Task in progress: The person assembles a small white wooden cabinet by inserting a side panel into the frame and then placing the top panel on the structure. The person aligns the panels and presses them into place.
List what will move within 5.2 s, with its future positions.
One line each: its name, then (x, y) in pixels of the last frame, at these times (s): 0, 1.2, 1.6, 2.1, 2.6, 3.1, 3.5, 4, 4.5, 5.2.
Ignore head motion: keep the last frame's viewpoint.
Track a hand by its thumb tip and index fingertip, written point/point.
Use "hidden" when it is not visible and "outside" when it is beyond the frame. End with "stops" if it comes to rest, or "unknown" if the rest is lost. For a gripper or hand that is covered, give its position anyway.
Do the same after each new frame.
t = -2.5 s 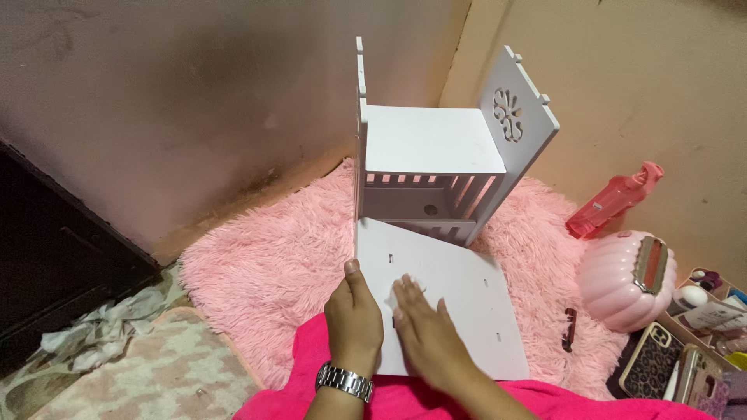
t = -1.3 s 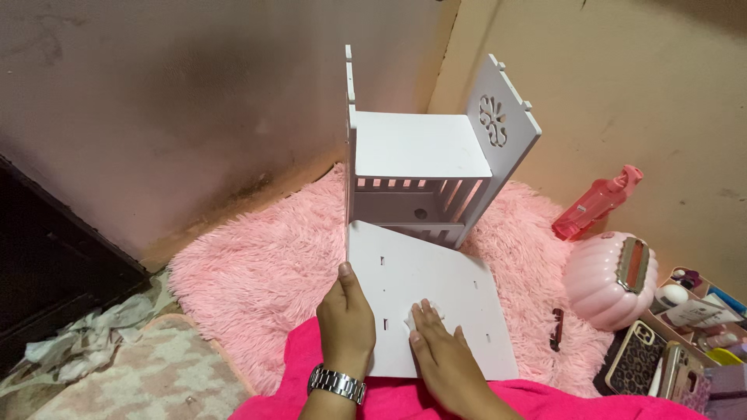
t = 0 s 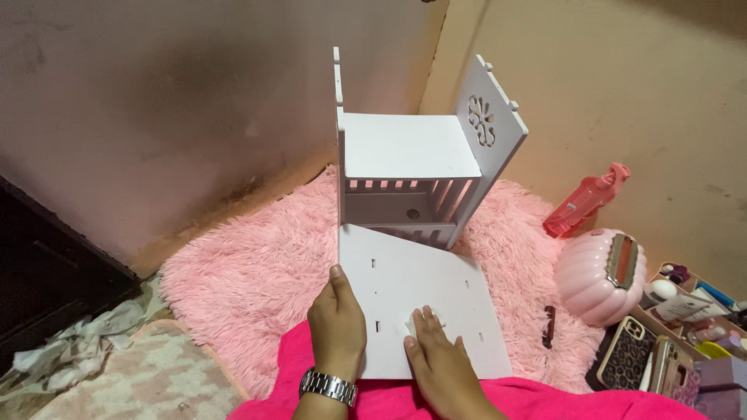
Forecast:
small white wipe: (421, 320) (429, 297) (433, 317) (436, 284) (443, 296) (445, 329) (451, 301) (457, 291) (457, 323) (464, 294)
right hand: (410, 341)/(419, 313) (418, 311)/(430, 288) (423, 335)/(431, 312) (427, 292)/(438, 273) (432, 308)/(444, 286) (434, 344)/(447, 322) (440, 312)/(454, 294) (446, 295)/(460, 280) (445, 329)/(463, 314) (453, 298)/(469, 287)

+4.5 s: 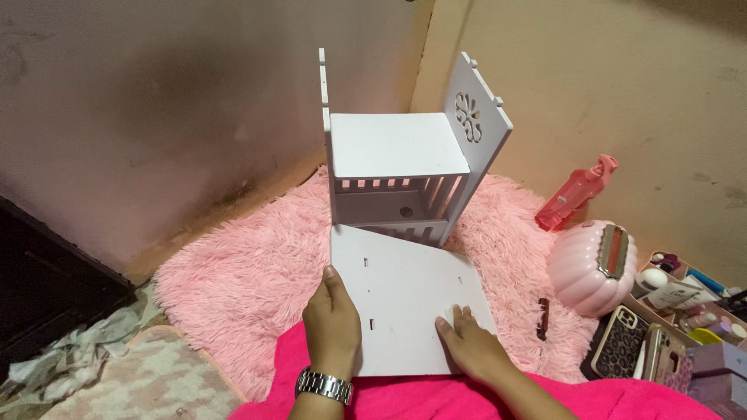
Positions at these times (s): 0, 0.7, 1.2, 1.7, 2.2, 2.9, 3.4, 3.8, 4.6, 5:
flat white slotted panel: (412, 303) (411, 304) (412, 306) (433, 302) (458, 296) (476, 339) (481, 356) (498, 350) (512, 367) (492, 349)
small white wipe: (454, 316) (460, 287) (454, 275) (420, 247) (438, 230) (467, 273) (498, 277) (523, 274) (479, 278) (529, 271)
left hand: (329, 268)/(350, 290) (328, 268)/(350, 286) (337, 270)/(352, 281) (360, 288)/(348, 271) (377, 300)/(362, 270) (399, 299)/(383, 264) (443, 280)/(428, 269) (481, 277)/(464, 271) stops
right hand: (442, 323)/(460, 307) (449, 292)/(466, 280) (442, 278)/(456, 266) (406, 271)/(419, 235) (404, 274)/(434, 213) (455, 299)/(463, 251) (501, 301)/(496, 266) (531, 295)/(521, 258) (493, 310)/(481, 265) (537, 291)/(525, 263)

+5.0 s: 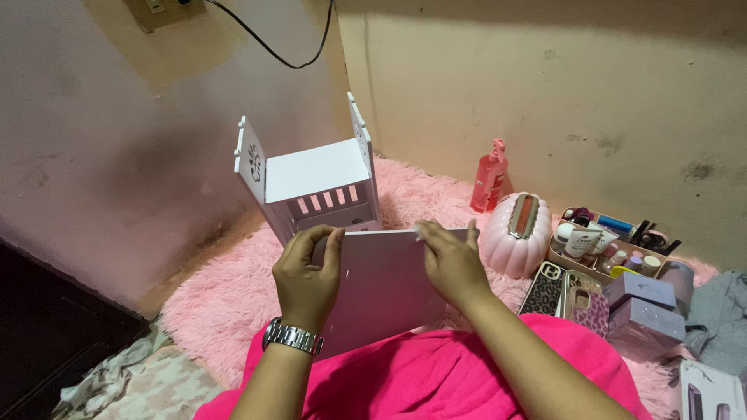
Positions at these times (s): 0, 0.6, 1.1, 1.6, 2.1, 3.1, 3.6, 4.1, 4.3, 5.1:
flat white slotted panel: (383, 286) (384, 286) (375, 291) (367, 295) (367, 299) stops
small white wipe: (421, 233) (428, 234) (352, 239) (368, 242) (413, 238) (392, 242) (376, 246) (422, 237) (418, 238) (375, 249)
left hand: (339, 232)/(333, 231) (338, 233)/(332, 233) (332, 236)/(325, 236) (319, 245)/(312, 246) (308, 255)/(302, 259) (303, 259)/(299, 265) (305, 259)/(299, 264) (303, 259)/(297, 264) stops
right hand: (429, 246)/(418, 228) (436, 245)/(427, 224) (365, 257)/(350, 231) (381, 259)/(363, 233) (423, 250)/(410, 231) (406, 257)/(390, 236) (390, 261)/(373, 238) (433, 249)/(420, 229) (429, 252)/(416, 230) (386, 261)/(371, 240)

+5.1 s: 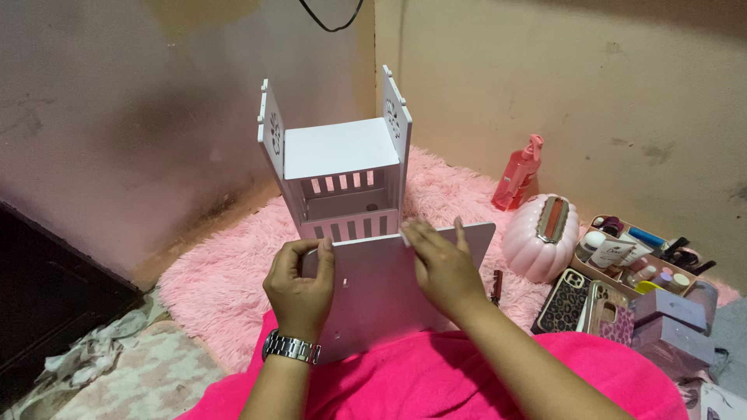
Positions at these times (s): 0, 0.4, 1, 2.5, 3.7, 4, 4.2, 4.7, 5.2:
flat white slotted panel: (391, 288) (391, 287) (392, 283) (395, 250) (410, 244) (406, 245) (397, 242) (389, 242) (382, 243)
small white wipe: (406, 236) (443, 227) (457, 225) (507, 177) (366, 191) (361, 191) (381, 189) (432, 176) (418, 175)
left hand: (327, 241)/(319, 246) (323, 242)/(314, 246) (361, 234)/(352, 229) (465, 180)/(472, 172) (352, 206)/(348, 198) (348, 186)/(349, 184) (332, 184)/(333, 183) (312, 190)/(317, 191) (307, 193)/(310, 197)
right hand: (417, 250)/(403, 225) (452, 243)/(441, 221) (467, 238)/(454, 217) (509, 185)/(510, 165) (385, 206)/(364, 176) (383, 207)/(362, 177) (400, 206)/(382, 176) (449, 192)/(434, 167) (432, 191)/(420, 167)

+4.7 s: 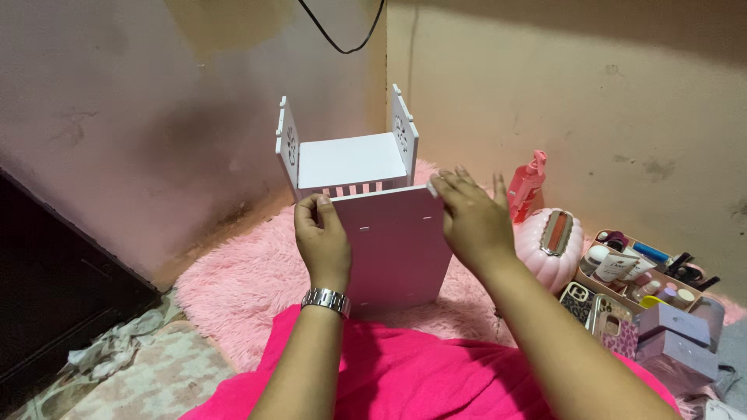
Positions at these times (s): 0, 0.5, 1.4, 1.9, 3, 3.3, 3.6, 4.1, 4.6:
flat white slotted panel: (392, 247) (386, 249) (383, 248) (382, 250) (379, 251) (378, 252) (377, 251) (380, 250) (384, 248)
small white wipe: (433, 188) (421, 187) (356, 201) (432, 187) (374, 199) (357, 203) (400, 193) (431, 185) (440, 183)
left hand: (323, 198)/(328, 199) (319, 202)/(320, 206) (316, 200)/(317, 204) (314, 200)/(314, 203) (310, 206)/(312, 211) (310, 204)/(313, 212) (309, 203)/(312, 209) (308, 203)/(312, 210) (317, 201)/(320, 185)
right hand: (449, 203)/(434, 180) (433, 202)/(422, 179) (375, 215)/(355, 192) (448, 198)/(432, 175) (358, 228)/(341, 197) (376, 217)/(355, 192) (419, 209)/(400, 182) (444, 199)/(430, 173) (452, 195)/(441, 170)

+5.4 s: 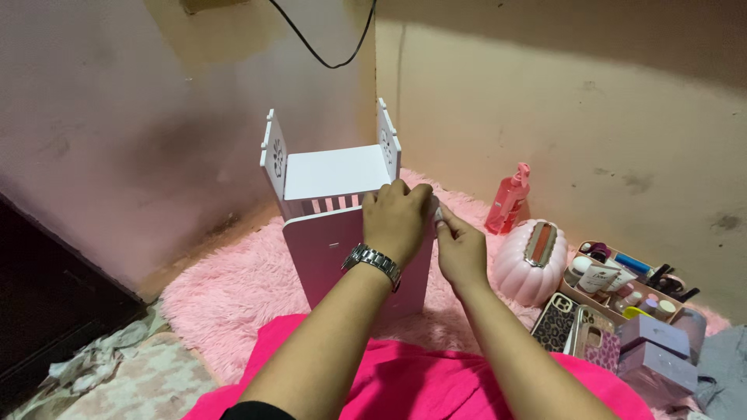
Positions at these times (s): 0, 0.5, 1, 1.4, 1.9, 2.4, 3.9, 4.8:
flat white slotted panel: (368, 264) (382, 241) (370, 260) (354, 276) stops
small white wipe: (438, 211) (420, 188) (345, 212) (347, 242) (396, 239) (424, 241) hidden hidden
left hand: (428, 203)/(428, 195) (403, 175)/(401, 167) (325, 211)/(323, 207) (290, 234)/(279, 244) (284, 236)/(274, 245) (283, 235)/(274, 247) stops
right hand: (437, 220)/(436, 199) (426, 198)/(424, 174) (359, 226)/(346, 200) (364, 253)/(346, 232) (410, 248)/(394, 231) (431, 247)/(423, 229) (401, 251)/(382, 233) (407, 251)/(396, 231)

